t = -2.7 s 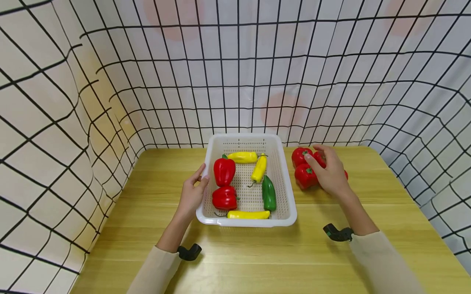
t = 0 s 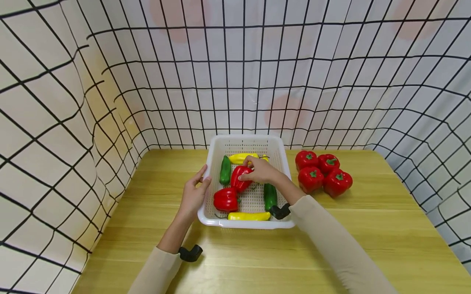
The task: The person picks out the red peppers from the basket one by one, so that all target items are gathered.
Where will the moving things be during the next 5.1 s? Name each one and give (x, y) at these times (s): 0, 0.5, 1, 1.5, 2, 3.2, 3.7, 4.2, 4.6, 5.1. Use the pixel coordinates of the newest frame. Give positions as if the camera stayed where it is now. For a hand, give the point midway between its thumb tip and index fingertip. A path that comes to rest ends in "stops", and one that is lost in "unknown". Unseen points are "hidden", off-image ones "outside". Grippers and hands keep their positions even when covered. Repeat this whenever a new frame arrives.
red bell pepper: (241, 178) (242, 177) (244, 173) (255, 166) (275, 165) (325, 178) (325, 192) (317, 201) stops
right hand: (245, 173) (244, 170) (245, 168) (258, 161) (277, 160) (328, 174) (327, 188) (320, 197) stops

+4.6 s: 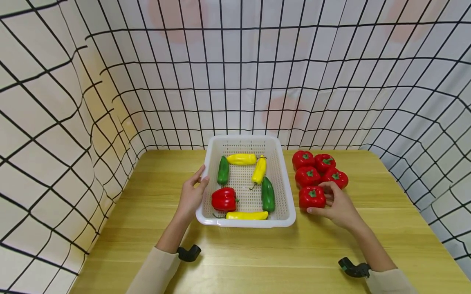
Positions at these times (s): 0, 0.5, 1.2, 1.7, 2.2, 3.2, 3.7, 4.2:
right hand: (316, 196) (317, 196) (314, 175) (286, 166) (259, 171) (235, 183) (233, 190) (230, 198)

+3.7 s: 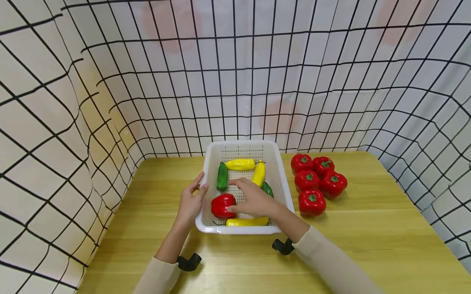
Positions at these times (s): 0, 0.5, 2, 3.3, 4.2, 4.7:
red bell pepper: (223, 206) (223, 206) (231, 205) (251, 189) (294, 183) (323, 185)
right hand: (231, 196) (229, 204) (231, 203) (251, 188) (294, 179) (323, 179)

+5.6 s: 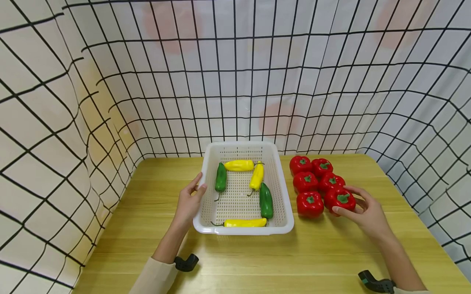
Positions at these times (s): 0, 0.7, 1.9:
red bell pepper: (339, 201) (334, 207) (332, 208)

